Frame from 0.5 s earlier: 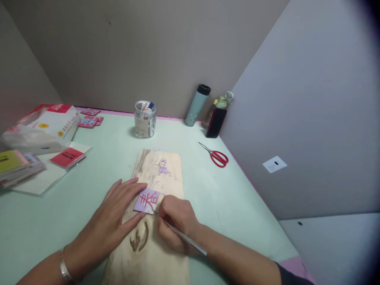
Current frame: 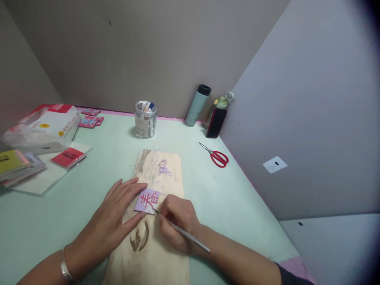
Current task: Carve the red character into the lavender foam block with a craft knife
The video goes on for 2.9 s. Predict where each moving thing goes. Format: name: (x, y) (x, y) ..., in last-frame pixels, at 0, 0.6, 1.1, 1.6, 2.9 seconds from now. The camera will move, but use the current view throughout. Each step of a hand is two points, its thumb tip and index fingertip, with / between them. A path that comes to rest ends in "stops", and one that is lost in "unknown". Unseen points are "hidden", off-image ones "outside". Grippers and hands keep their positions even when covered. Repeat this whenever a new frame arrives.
silver craft knife: (181, 230) (180, 234) (181, 231) (178, 236) (175, 248)
left hand: (143, 212)/(146, 187) (143, 212)/(146, 186) (145, 214)/(145, 190) (148, 218)/(144, 194) (148, 217)/(144, 196)
right hand: (164, 217)/(169, 224) (164, 219)/(168, 226) (164, 219)/(169, 224) (162, 218)/(163, 226) (162, 219)/(162, 232)

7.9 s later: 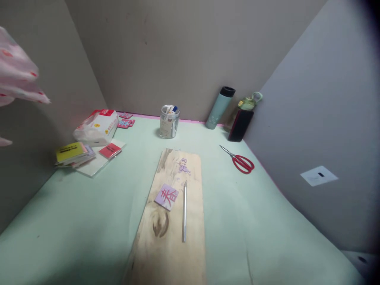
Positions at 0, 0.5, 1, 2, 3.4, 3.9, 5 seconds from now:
lavender foam block with red character: (167, 196) (167, 196) (167, 201) (172, 199) (178, 204) stops
silver craft knife: (185, 212) (185, 212) (185, 212) (212, 206) (209, 220) (207, 218) (204, 218)

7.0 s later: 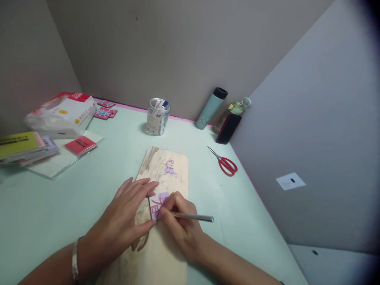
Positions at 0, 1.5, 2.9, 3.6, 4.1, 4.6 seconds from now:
left hand: (151, 212)/(158, 185) (153, 213)/(158, 186) (153, 213)/(158, 186) (154, 214)/(156, 184) (154, 213)/(154, 192) (149, 212)/(150, 195)

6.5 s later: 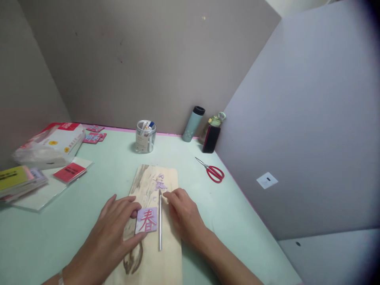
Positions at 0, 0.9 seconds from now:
right hand: (174, 204)/(163, 199) (168, 207)/(166, 216)

